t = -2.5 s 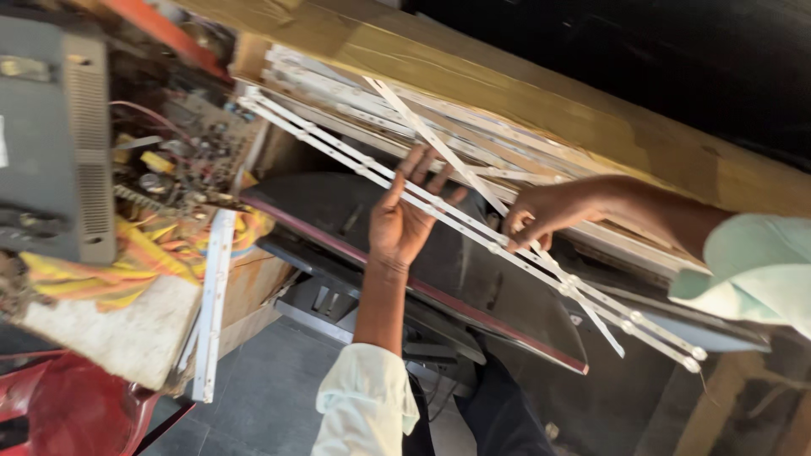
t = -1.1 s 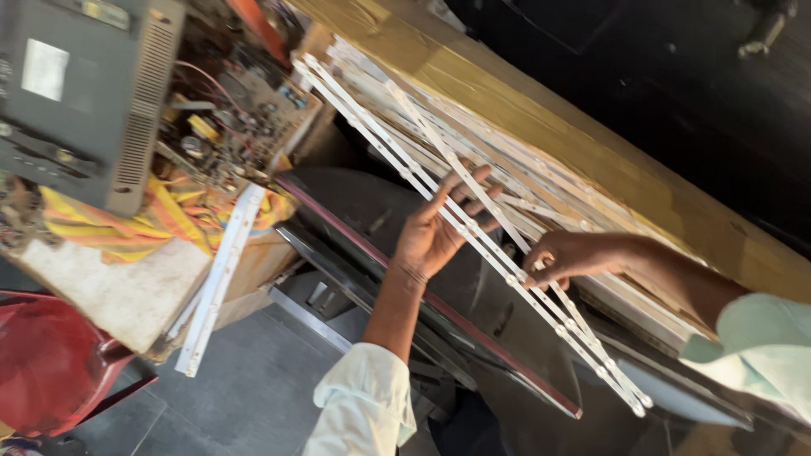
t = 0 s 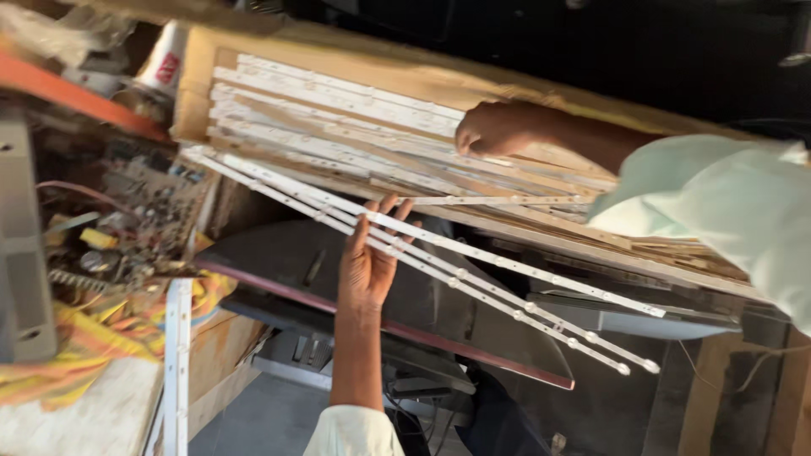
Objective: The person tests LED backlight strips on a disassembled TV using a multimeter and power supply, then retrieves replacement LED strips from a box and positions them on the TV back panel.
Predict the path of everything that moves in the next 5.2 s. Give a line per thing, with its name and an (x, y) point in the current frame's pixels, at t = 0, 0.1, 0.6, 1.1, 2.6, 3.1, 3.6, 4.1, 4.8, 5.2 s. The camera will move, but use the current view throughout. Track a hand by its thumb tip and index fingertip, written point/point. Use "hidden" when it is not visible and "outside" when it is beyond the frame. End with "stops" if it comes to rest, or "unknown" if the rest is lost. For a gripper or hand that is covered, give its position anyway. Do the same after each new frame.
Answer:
bunch of white LED strips: (418, 260) (402, 252) (416, 255) (429, 263) (416, 256) (388, 238) (396, 249) (408, 246) (382, 235) (394, 234)
flat white LED strip: (437, 241) (434, 237) (443, 240) (459, 245) (436, 243) (404, 224) (416, 237) (403, 234) (392, 218) (413, 229)
right hand: (470, 151)/(463, 152) (473, 156)/(466, 151) (483, 152)/(477, 153) (475, 157)/(478, 159) (464, 148)/(467, 153) (473, 187)/(466, 188) (457, 227)/(456, 218) (457, 249)/(460, 243) (464, 258)/(463, 252) (460, 258)/(459, 253)

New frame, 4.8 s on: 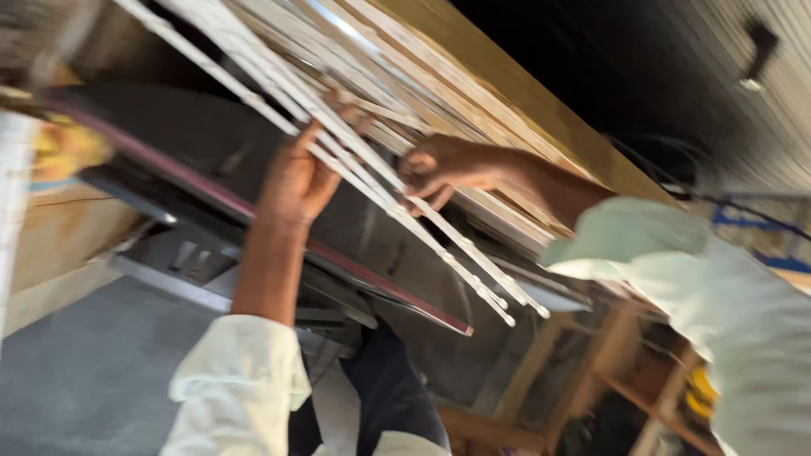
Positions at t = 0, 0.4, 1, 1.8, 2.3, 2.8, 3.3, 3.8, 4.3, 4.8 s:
bunch of white LED strips: (323, 146) (339, 149) (313, 131) (329, 154) (338, 162) (265, 291) (184, 362) (146, 392) (68, 432) outside
flat white LED strip: (342, 129) (365, 147) (338, 123) (375, 125) (443, 177) (400, 122) (430, 142) (428, 132) hidden hidden
left hand: (317, 120)/(335, 99) (317, 120)/(335, 99) (301, 111)/(331, 91) (315, 118)/(330, 106) (296, 118)/(317, 131) (243, 267)/(278, 262) (222, 370)/(257, 371) (187, 398)/(228, 397) outside/(184, 425) outside
right hand: (407, 196)/(406, 190) (403, 196)/(401, 191) (392, 190)/(395, 191) (407, 188)/(415, 185) (409, 158)/(395, 136) (401, 131)/(392, 107) (397, 108)/(394, 93) (408, 93)/(398, 86) (381, 205)/(383, 174) (343, 263)/(337, 246)

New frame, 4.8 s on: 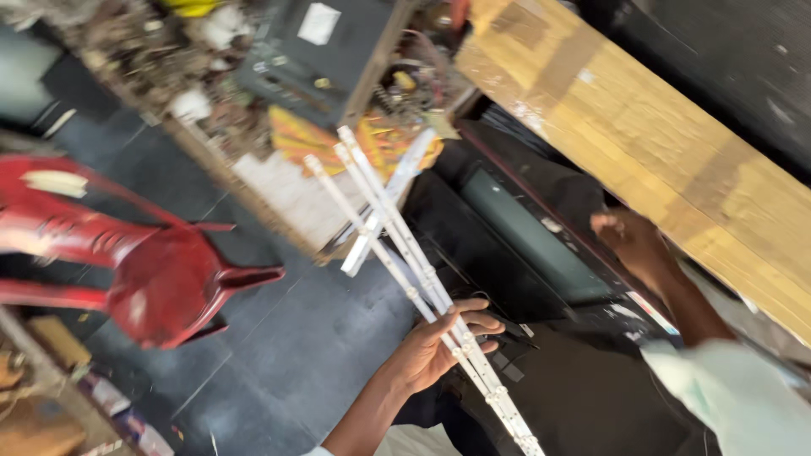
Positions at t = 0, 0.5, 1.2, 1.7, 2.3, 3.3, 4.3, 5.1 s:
bunch of white LED strips: (431, 298) (348, 395) outside outside outside outside outside outside
left hand: (449, 309)/(483, 306) outside/(392, 414) outside outside outside outside outside outside
right hand: (594, 237)/(587, 228) outside/(448, 449) outside (119, 398)/(147, 389) outside outside outside outside

